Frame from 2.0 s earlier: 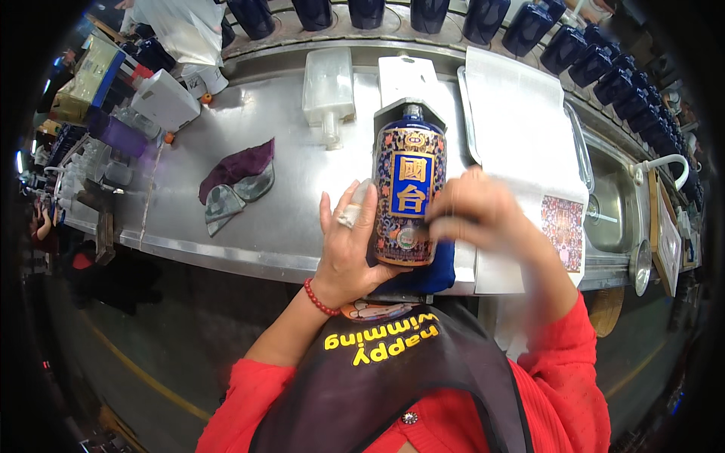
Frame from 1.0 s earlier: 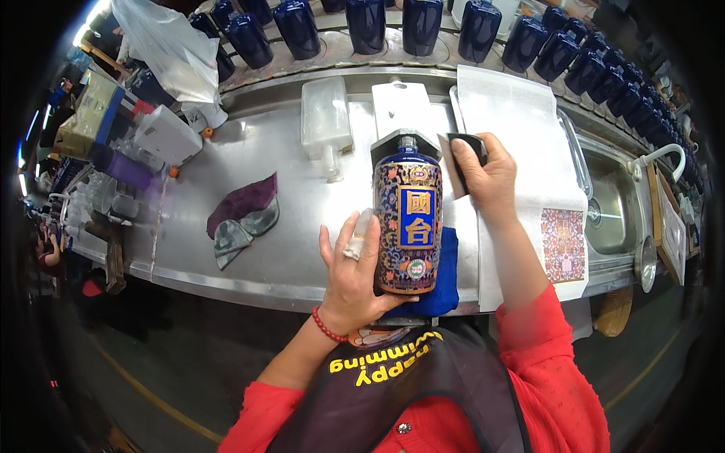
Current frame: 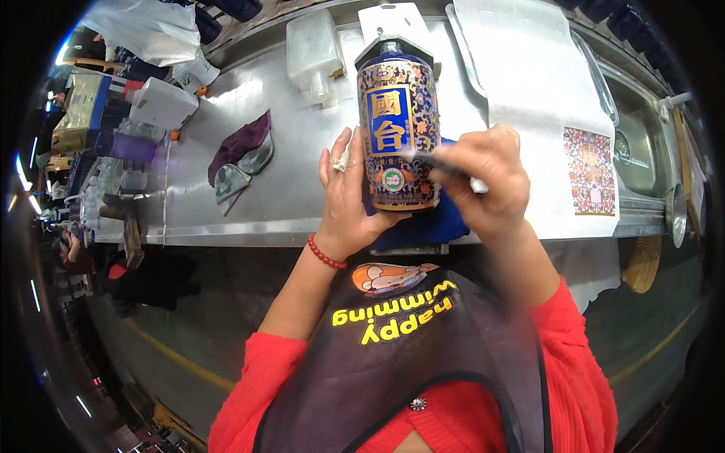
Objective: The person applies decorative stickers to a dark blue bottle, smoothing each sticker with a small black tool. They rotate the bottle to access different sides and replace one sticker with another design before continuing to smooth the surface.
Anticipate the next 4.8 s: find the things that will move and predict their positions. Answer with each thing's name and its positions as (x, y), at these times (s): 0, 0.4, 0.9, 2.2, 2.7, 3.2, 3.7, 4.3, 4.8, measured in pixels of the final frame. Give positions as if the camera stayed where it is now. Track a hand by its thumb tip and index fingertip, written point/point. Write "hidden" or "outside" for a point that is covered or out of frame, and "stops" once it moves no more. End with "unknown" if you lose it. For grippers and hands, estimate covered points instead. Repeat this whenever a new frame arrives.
small black scraper with white edge: (442, 165) (471, 193) (472, 181) (465, 141) (452, 107) (456, 96) (442, 152) (454, 96) (426, 78)
left hand: (414, 219)/(353, 133) (415, 213)/(366, 129) (393, 204)/(410, 164) (415, 210)/(379, 146) (413, 210)/(378, 150) (405, 209)/(371, 137) (417, 211)/(357, 129) (427, 214)/(360, 128) (428, 214)/(363, 130)
right hand: (446, 173)/(446, 159) (469, 196)/(473, 185) (475, 166)/(470, 164) (450, 113)/(454, 107) (448, 89)/(450, 81) (451, 104)/(451, 79) (446, 147)/(444, 138) (450, 75)/(442, 62) (428, 53)/(423, 46)

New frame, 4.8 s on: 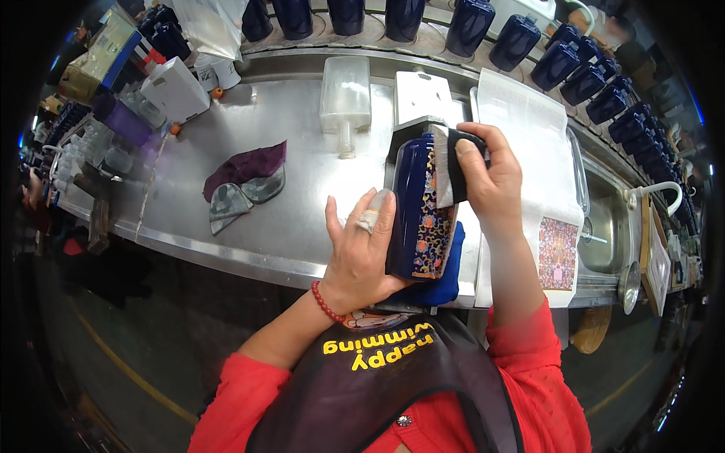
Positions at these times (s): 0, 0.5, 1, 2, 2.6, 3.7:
small black scraper with white edge: (455, 165) (489, 214) (503, 202) hidden (499, 192) (497, 196)
left hand: (422, 278)/(388, 195) (423, 278)/(386, 194) (390, 253)/(386, 185) (402, 158)/(413, 143) (406, 163)/(414, 147) (406, 154)/(413, 144)
right hand: (466, 145)/(460, 136) (490, 203)/(492, 186) (505, 192)/(508, 173) unknown

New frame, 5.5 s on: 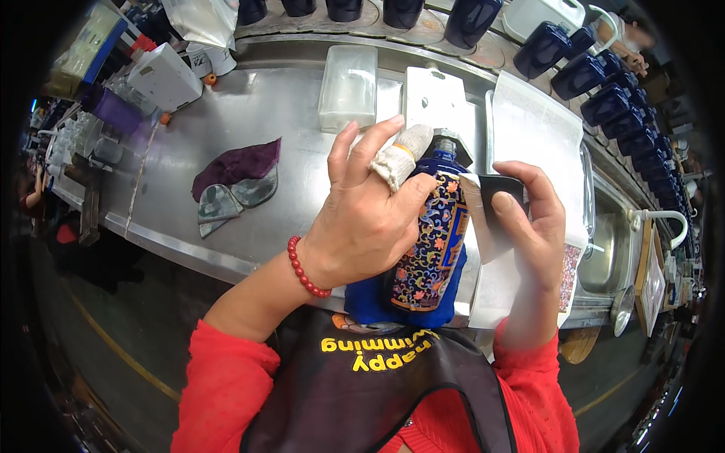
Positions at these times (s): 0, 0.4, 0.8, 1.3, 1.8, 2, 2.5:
small black scraper with white edge: (491, 213) (473, 203) (472, 204) (472, 205) (478, 200) (471, 196) (499, 203)
left hand: (409, 204)/(427, 180) (402, 213)/(428, 185) (402, 212)/(427, 187) (400, 213)/(425, 193) (395, 205)/(406, 186) (396, 203)/(404, 183) (437, 224)/(422, 159)
right hand: (496, 197)/(495, 168) (476, 184)/(474, 158) (472, 185)/(471, 161) (476, 183)/(476, 163) (479, 180)/(472, 161) (472, 175)/(464, 158) (503, 184)/(498, 167)

